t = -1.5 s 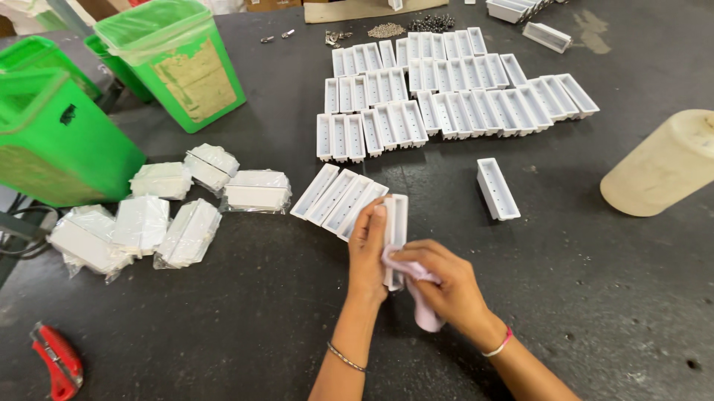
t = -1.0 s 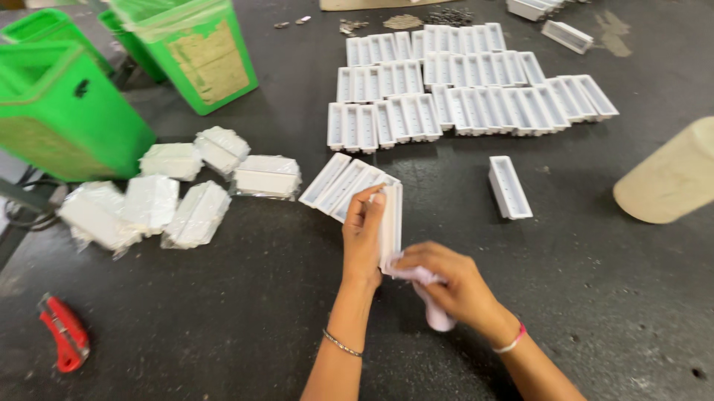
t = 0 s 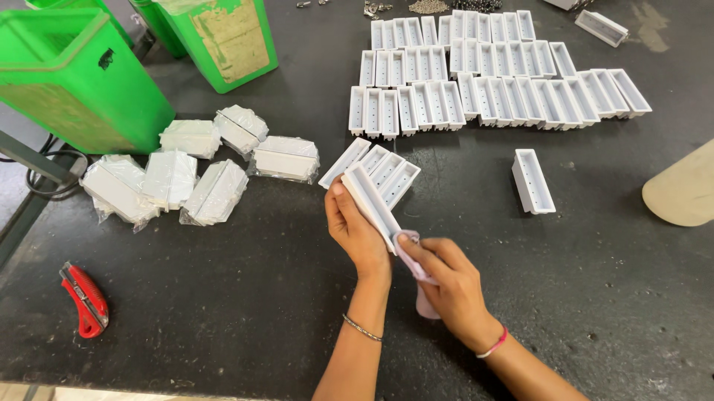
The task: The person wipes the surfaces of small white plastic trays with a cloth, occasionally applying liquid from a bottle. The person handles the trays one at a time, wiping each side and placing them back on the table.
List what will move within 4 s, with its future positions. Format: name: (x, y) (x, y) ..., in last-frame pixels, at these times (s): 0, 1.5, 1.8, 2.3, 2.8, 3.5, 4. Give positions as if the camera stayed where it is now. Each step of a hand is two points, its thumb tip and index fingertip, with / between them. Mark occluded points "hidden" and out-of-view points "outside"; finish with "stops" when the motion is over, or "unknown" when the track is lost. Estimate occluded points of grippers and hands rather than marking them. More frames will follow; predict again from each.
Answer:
white plastic tray: (371, 207) (394, 228) (418, 258) (411, 257) (418, 264) (420, 238) (376, 208)
pale lilac cloth: (421, 273) (469, 255) (483, 251) (458, 266) (462, 266) (495, 240) (421, 263)
left hand: (336, 190)/(353, 177) (387, 183)/(411, 192) (428, 218)/(445, 223) (421, 218)/(432, 225) (437, 228)/(445, 235) (421, 202)/(436, 215) (356, 177)/(377, 173)
right hand: (415, 270)/(403, 240) (476, 219)/(461, 215) (493, 216)/(468, 206) (475, 229)/(454, 227) (482, 224)/(462, 221) (483, 225)/(486, 203) (429, 265)/(419, 238)

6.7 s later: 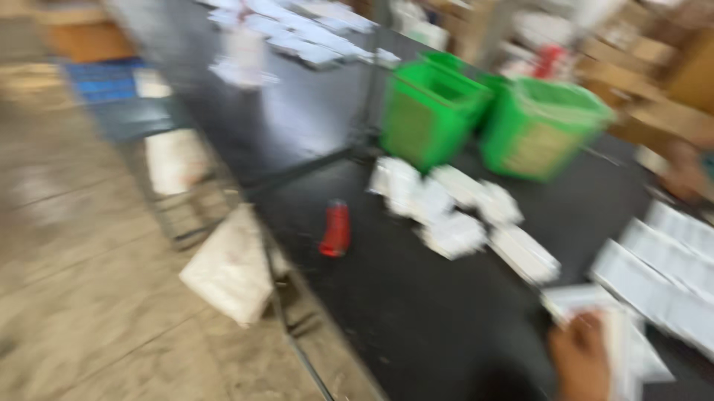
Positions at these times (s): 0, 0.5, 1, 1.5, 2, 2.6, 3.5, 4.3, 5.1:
white plastic tray: (619, 351) (616, 373) (622, 384) (624, 389) outside outside outside outside outside
left hand: (597, 315)/(609, 316) (591, 329)/(612, 336) (599, 332)/(624, 343) (603, 337)/(629, 341) (635, 360)/(656, 379) (663, 388)/outside outside (659, 387)/outside (665, 388)/outside
right hand: (622, 383)/(618, 357) outside outside outside outside outside outside outside outside

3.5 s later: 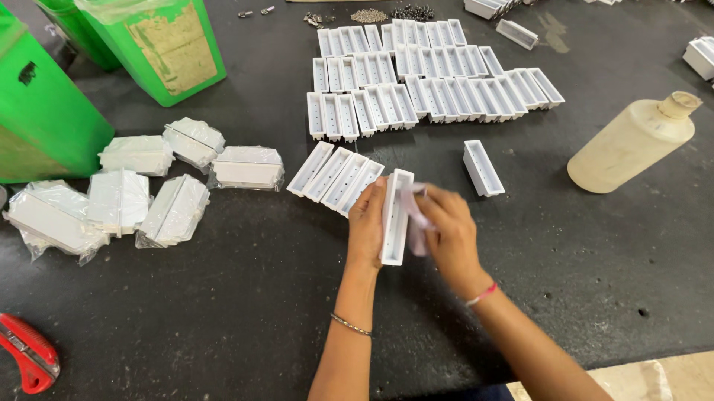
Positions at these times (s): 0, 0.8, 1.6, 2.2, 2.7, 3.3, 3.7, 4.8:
white plastic tray: (396, 217) (385, 214) (381, 213) (389, 213) (399, 222) (381, 199) (400, 200) (401, 202)
pale lilac cloth: (417, 221) (401, 270) (444, 294) (399, 270) (446, 183) (469, 196) (460, 203) (430, 222)
left hand: (377, 182)/(397, 183) (367, 180)/(386, 181) (367, 179)/(384, 182) (373, 178)/(388, 181) (386, 181)/(404, 183) (376, 177)/(394, 170) (383, 171)/(398, 172) (383, 169)/(398, 169)
right hand: (427, 220)/(419, 199) (412, 271)/(399, 251) (448, 286)/(438, 274) (409, 279)/(394, 259) (451, 176)/(448, 156) (471, 184)/(471, 171) (464, 198)/(460, 182) (434, 223)/(429, 204)

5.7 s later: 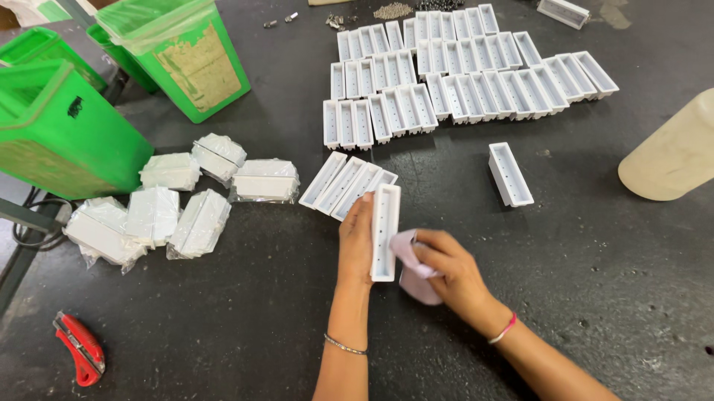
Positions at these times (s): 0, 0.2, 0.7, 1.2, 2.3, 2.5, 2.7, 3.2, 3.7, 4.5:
white plastic tray: (385, 233) (390, 234) (384, 234) (386, 235) (365, 225) (362, 223) (361, 224) (371, 224) (392, 221) (396, 215)
pale lilac cloth: (414, 266) (419, 259) (414, 267) (417, 266) (441, 246) (442, 245) (441, 245) (429, 276) (400, 287) (372, 270)
left hand: (366, 197)/(385, 194) (369, 197)/(388, 196) (369, 199)/(387, 192) (371, 202)/(391, 202) (339, 194)/(358, 186) (334, 196)/(355, 189) (337, 194)/(364, 200) (352, 198)/(374, 200) (362, 198)/(381, 202) (296, 203)/(306, 200)
right hand: (417, 264)/(410, 245) (423, 256)/(417, 239) (420, 267)/(409, 250) (424, 264)/(415, 248) (446, 240)/(439, 222) (447, 240)/(438, 222) (446, 239)/(437, 222) (424, 273)/(419, 257) (396, 284)/(392, 263) (368, 259)/(369, 243)

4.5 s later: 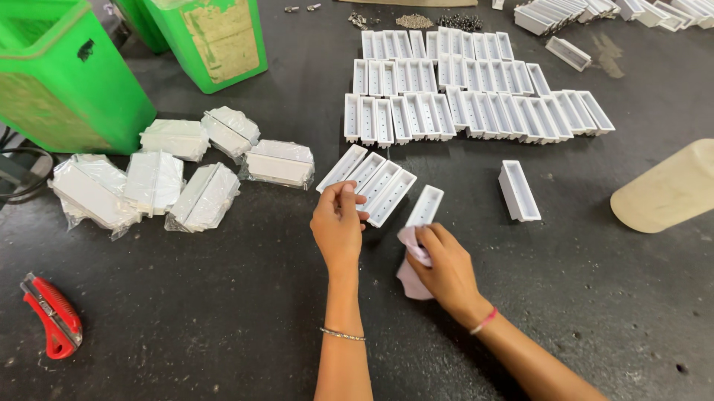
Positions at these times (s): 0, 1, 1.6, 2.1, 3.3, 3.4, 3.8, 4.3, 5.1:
white plastic tray: (421, 215) (437, 205) stops
pale lilac cloth: (414, 263) (610, 226) (631, 231) (642, 236) (639, 238) (639, 238) (637, 238) (641, 240) (623, 230)
white plastic tray: (519, 190) (519, 190) (519, 190) (519, 190) (519, 190) (519, 190) (519, 190) (519, 190) (486, 234)
left hand: (348, 186)/(356, 186) (355, 188)/(361, 184) (376, 188)/(378, 185) (551, 246)/(546, 219) (474, 245)/(467, 219) (474, 244)/(466, 219) (473, 244)/(466, 219) (467, 248)/(462, 236) (527, 219)/(514, 214)
right hand: (410, 252)/(415, 236) (616, 209)/(637, 203) (638, 210)/(663, 207) (659, 218)/(677, 213) (650, 217)/(672, 211) (651, 216)/(672, 211) (648, 215)/(669, 210) (654, 217)/(673, 211) (641, 212)/(652, 201)

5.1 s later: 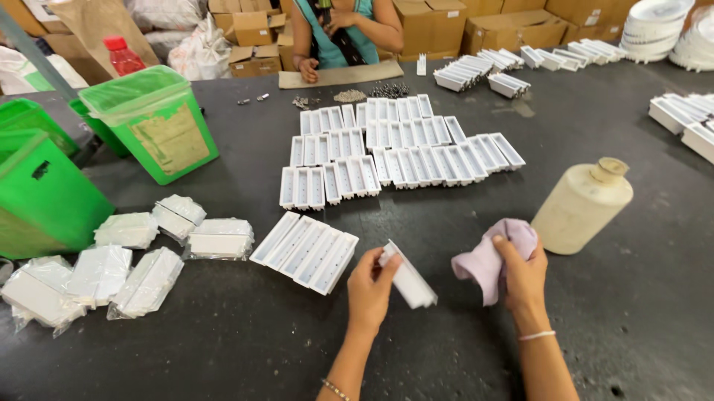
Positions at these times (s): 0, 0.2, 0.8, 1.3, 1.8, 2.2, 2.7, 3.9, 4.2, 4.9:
pale lilac cloth: (491, 256) (441, 264) (380, 284) (392, 278) (364, 323) (399, 281) (368, 322) (347, 324) (364, 312) (392, 286)
white plastic tray: (408, 275) (362, 285) (348, 286) (358, 288) (318, 268) (369, 293) (344, 280) (290, 274) (305, 276) (361, 298)
left hand: (394, 259)/(390, 255) (348, 253)/(366, 260) (350, 250)/(366, 255) (358, 251)/(373, 252) (301, 239)/(315, 238) (373, 257)/(379, 257) (341, 247)/(351, 248) (256, 266)/(277, 246) (274, 249)/(301, 240) (363, 256)/(370, 271)
right hand: (498, 237)/(509, 226) (448, 246)/(456, 233) (389, 287)/(380, 266) (394, 277)/(390, 262) (365, 310)/(358, 298) (393, 267)/(393, 258) (371, 317)/(365, 301) (357, 323)/(348, 304) (370, 300)/(366, 284) (404, 287)/(396, 265)

